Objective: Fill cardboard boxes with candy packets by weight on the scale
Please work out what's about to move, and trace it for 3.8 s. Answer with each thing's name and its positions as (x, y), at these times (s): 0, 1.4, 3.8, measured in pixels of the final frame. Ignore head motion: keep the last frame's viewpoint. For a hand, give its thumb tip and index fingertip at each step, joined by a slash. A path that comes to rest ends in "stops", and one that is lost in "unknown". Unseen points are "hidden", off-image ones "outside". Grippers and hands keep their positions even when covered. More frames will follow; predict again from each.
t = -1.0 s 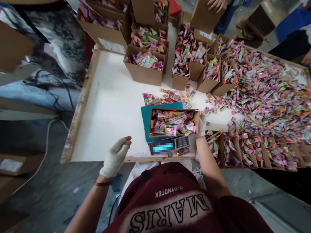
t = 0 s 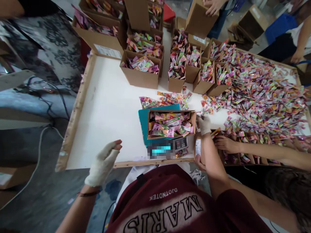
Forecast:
left hand: (121, 147)/(122, 143) (138, 129)/(141, 121) (145, 121)/(145, 115)
right hand: (199, 116)/(199, 113) (197, 127)/(193, 124) (193, 148)/(193, 147)

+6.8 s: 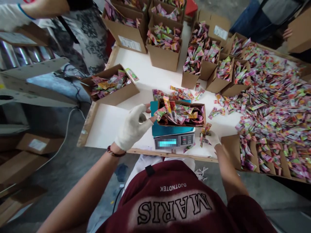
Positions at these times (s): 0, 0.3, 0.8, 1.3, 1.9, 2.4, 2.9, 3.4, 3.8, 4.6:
open cardboard box of candy packets: (182, 115) (182, 115) (182, 115) (182, 115) (182, 115) (182, 115) (182, 115) (120, 107) (117, 101) (113, 91)
open cardboard box of candy packets: (242, 153) (242, 153) (242, 153) (242, 153) (242, 153) (242, 153) (242, 153) (237, 147) (186, 108) (178, 108)
handful of orange and green candy packets: (205, 133) (228, 129) (187, 116) hidden hidden hidden hidden hidden hidden hidden
left hand: (154, 117)/(151, 110) (172, 118)/(174, 117) (149, 115)/(152, 112) (143, 119)/(144, 115) (165, 112)/(161, 109) (158, 106)/(157, 109) (167, 111)/(162, 114) (103, 109)/(104, 109) unknown
right hand: (204, 127)/(207, 125) (220, 132)/(220, 131) (190, 124)/(189, 117) unknown

